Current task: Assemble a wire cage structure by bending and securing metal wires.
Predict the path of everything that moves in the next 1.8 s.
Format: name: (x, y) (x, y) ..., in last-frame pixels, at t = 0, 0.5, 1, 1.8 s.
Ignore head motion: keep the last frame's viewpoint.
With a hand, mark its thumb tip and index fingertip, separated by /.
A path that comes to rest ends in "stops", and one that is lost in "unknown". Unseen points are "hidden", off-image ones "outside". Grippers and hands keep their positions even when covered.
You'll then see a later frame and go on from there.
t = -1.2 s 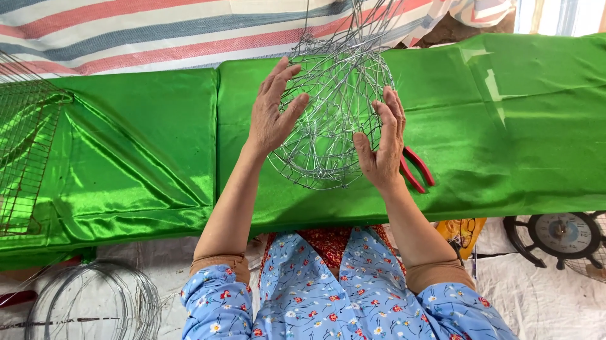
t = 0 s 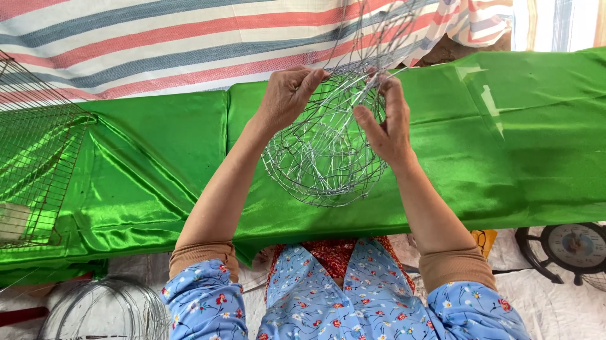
round silver wire cage: (329, 132) (326, 131) (313, 131) (325, 119)
left hand: (322, 75)/(318, 94) (325, 58)/(340, 45) (374, 64)/(347, 47) (325, 23)/(325, 33)
right hand: (357, 105)/(367, 83) (346, 107)/(357, 82) (326, 119)/(349, 69) (399, 168)/(408, 153)

